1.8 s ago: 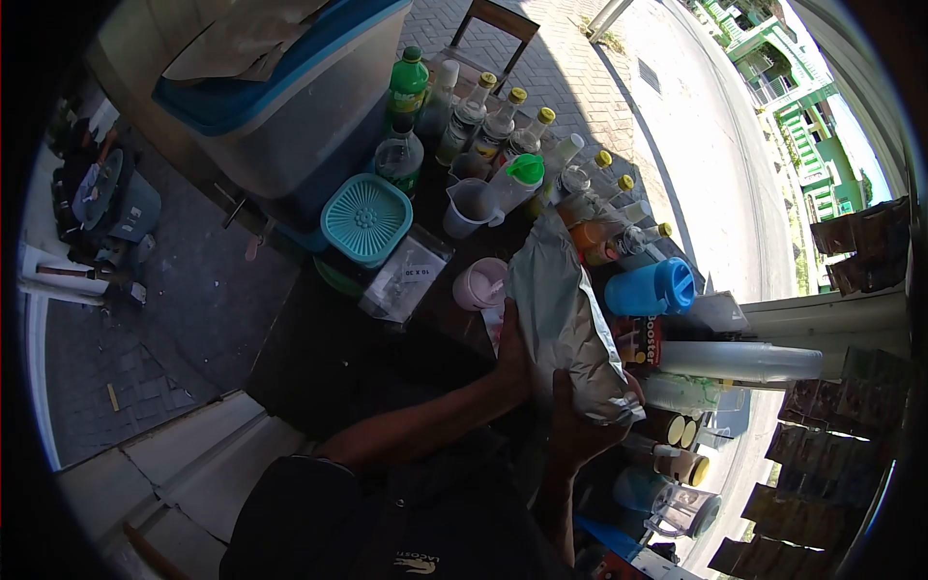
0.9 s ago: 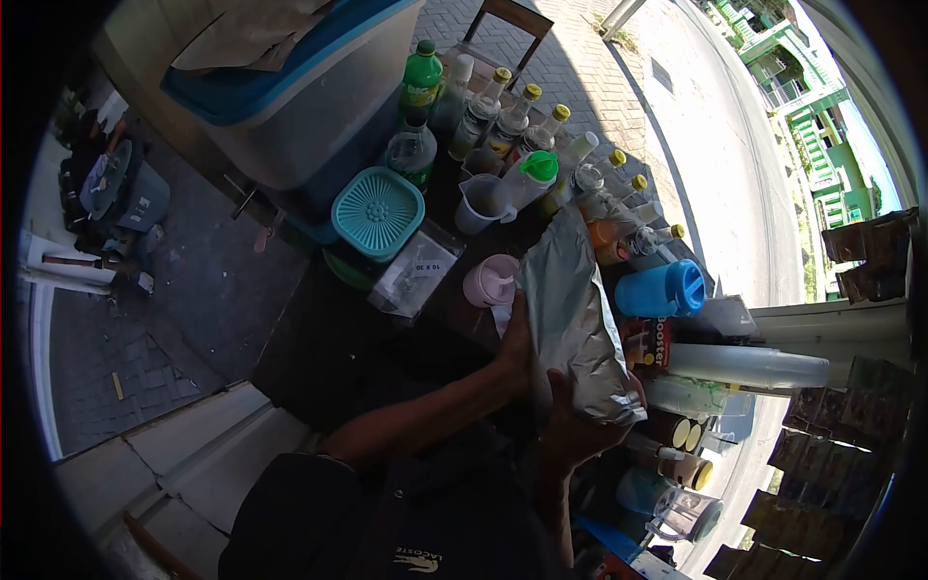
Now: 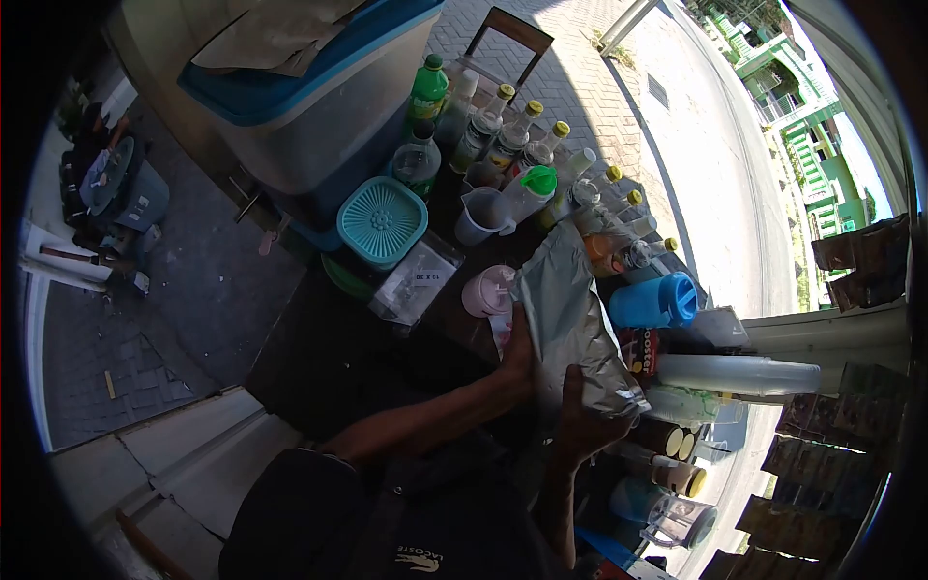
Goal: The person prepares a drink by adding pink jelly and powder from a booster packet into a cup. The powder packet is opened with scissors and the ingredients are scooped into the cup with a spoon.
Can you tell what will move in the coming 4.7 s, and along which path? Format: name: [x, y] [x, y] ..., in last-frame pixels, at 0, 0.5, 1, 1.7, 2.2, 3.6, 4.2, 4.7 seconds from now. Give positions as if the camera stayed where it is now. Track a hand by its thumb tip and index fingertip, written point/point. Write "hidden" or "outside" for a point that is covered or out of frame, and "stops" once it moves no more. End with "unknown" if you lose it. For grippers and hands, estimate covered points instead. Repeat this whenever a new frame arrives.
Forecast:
left hand: [520, 298]/[564, 307] [518, 296]/[566, 306] [508, 301]/[556, 306] [509, 307]/[552, 309] [507, 307]/[546, 308] [510, 294]/[539, 294] [513, 306]/[537, 304] [515, 310]/[539, 309]
right hand: [573, 366]/[621, 372] [573, 368]/[619, 375] [563, 358]/[607, 362] [566, 346]/[615, 347] [569, 343]/[621, 338] [600, 355]/[635, 361] [583, 371]/[611, 387] [581, 372]/[610, 388]

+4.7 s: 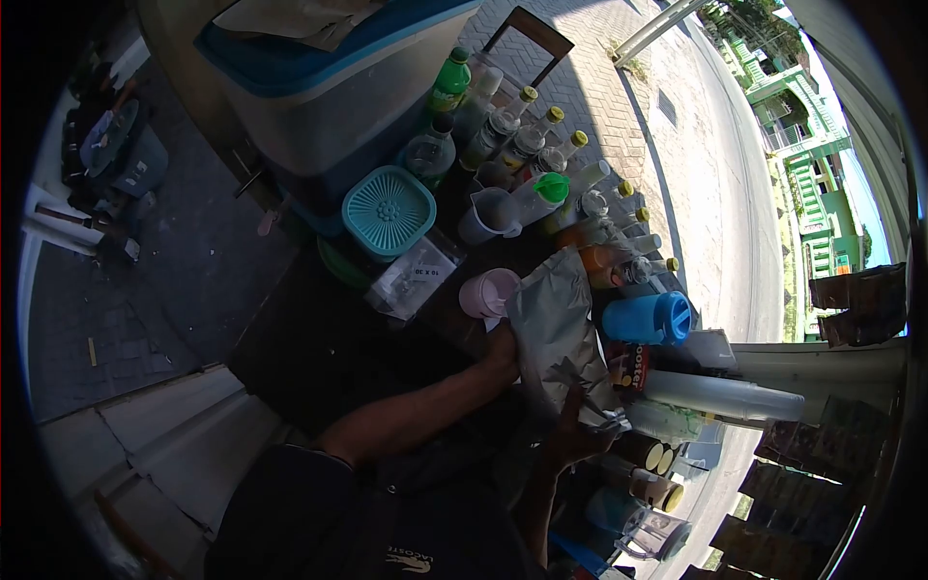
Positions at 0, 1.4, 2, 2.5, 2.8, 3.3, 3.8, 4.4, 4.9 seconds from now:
silver foil powder pouch: [560, 338] [564, 335] [564, 333] [561, 330] [561, 328] [559, 327] [557, 324] [554, 317] [557, 314]
right hand: [577, 384]/[603, 402] [583, 381]/[604, 400] [588, 378]/[617, 387] [587, 377]/[615, 387] [586, 377]/[615, 386] [586, 375]/[615, 382] [585, 371]/[617, 380] [583, 361]/[613, 368] [589, 355]/[616, 363]

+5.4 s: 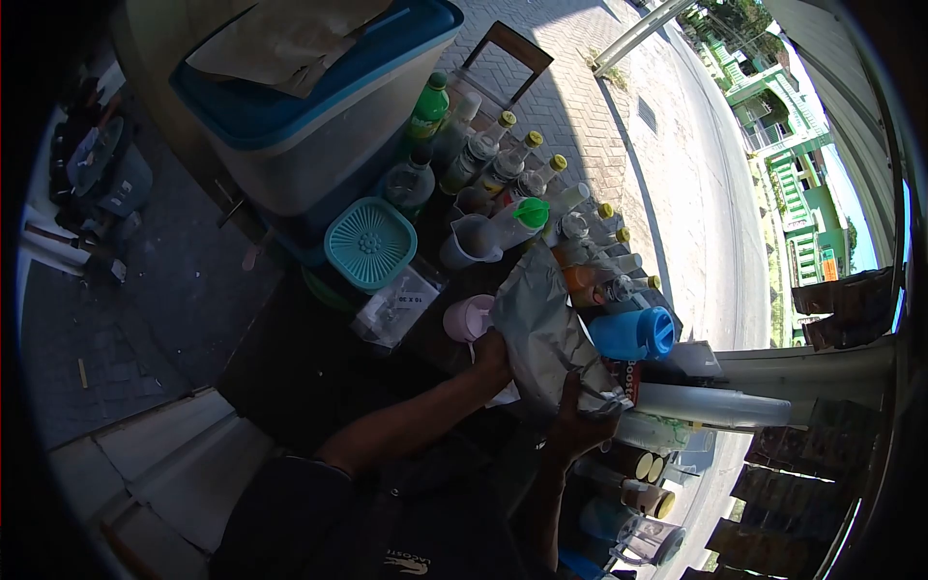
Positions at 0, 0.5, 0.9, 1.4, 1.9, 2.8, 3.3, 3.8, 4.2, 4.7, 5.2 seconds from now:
silver foil powder pouch: [544, 329] [551, 333] [549, 343] [536, 349] [535, 340] [543, 328] [537, 337] [545, 349] [547, 352] [552, 352] [558, 340]
right hand: [576, 374]/[603, 380] [583, 375]/[608, 379] [578, 385]/[601, 392] [561, 391]/[590, 401] [563, 385]/[591, 394] [574, 373]/[601, 378] [565, 383]/[594, 391] [574, 399]/[597, 406] [575, 403]/[599, 413] [578, 404]/[603, 408] [592, 385]/[619, 390]

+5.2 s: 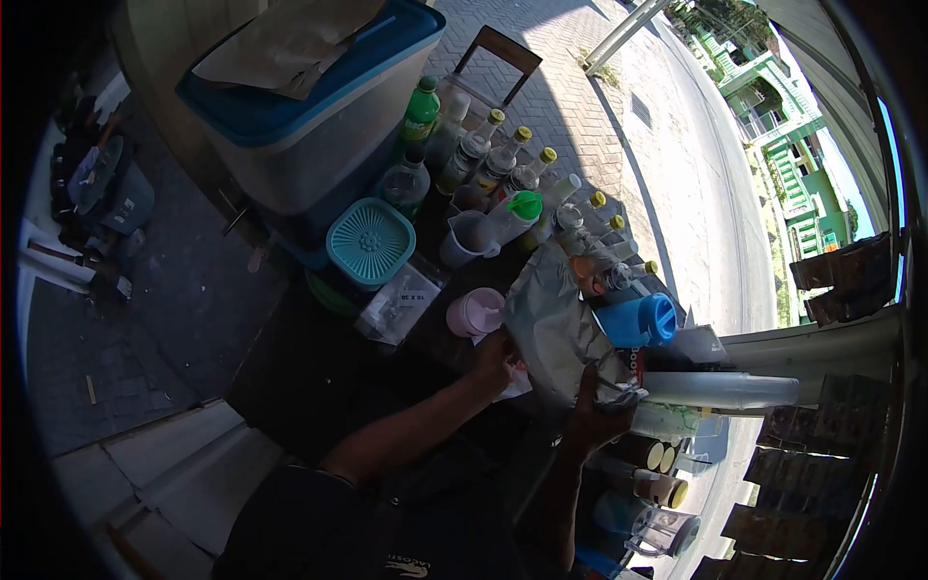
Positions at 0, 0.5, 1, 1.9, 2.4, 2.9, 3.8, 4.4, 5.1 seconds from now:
silver foil powder pouch: [558, 328] [550, 329] [544, 325] [524, 298] [523, 294] [513, 288] [514, 286] [520, 288] [524, 282]
left hand: [508, 328]/[517, 326] [504, 334]/[511, 330] [494, 338]/[502, 333] [467, 299]/[462, 288] [477, 323]/[475, 297] [475, 318]/[471, 278] [468, 304]/[467, 284] [479, 314]/[477, 291] [481, 306]/[479, 282]
right hand: [594, 367]/[621, 372] [584, 362]/[612, 362] [572, 347]/[604, 341] [578, 314]/[596, 289] [574, 309]/[587, 271] [572, 307]/[584, 267] [576, 307]/[588, 268] [575, 307]/[586, 267] [585, 300]/[596, 263]

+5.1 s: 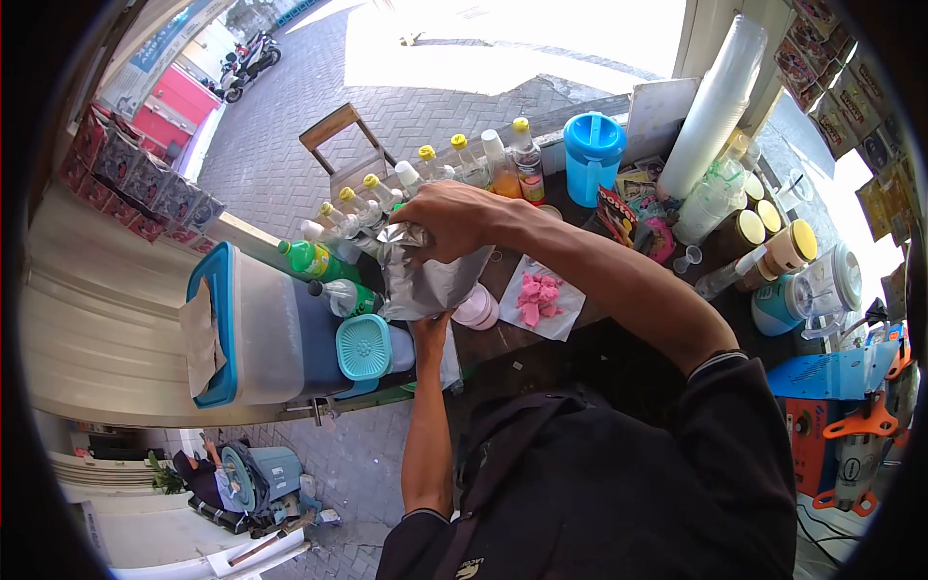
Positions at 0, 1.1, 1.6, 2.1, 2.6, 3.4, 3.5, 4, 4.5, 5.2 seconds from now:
silver foil powder pouch: [426, 275] [429, 271] [428, 270] [430, 272] [430, 273] [447, 265] [451, 269] [464, 256] [460, 258] [453, 264]
right hand: [421, 260]/[400, 231] [423, 254]/[406, 229] [423, 254]/[401, 229] [423, 255]/[408, 231] [424, 258]/[406, 228] [439, 249]/[432, 213] [443, 253]/[437, 220] [455, 230]/[451, 208] [455, 240]/[457, 217] [449, 239]/[445, 216]

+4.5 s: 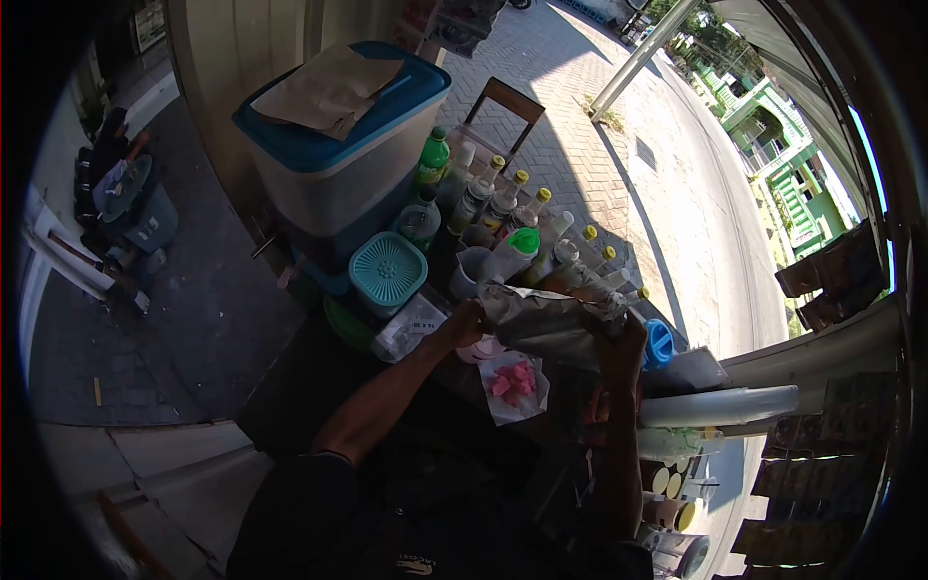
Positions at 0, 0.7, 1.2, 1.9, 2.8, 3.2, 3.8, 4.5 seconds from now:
silver foil powder pouch: [548, 320] [541, 318] [544, 317] [577, 304] [535, 335] [544, 350] [510, 355] [518, 336]
left hand: [491, 331]/[498, 321] [499, 325]/[502, 304] [497, 325]/[499, 304] [519, 317]/[521, 295] [487, 328]/[492, 314] [494, 323]/[498, 316] [472, 327]/[479, 319] [475, 327]/[479, 315]
right hand: [586, 321]/[599, 311] [582, 315]/[596, 302] [588, 314]/[603, 305] [631, 298]/[645, 293] [576, 338]/[588, 336] [584, 367]/[596, 369] [551, 385]/[566, 391] [571, 359]/[581, 356]

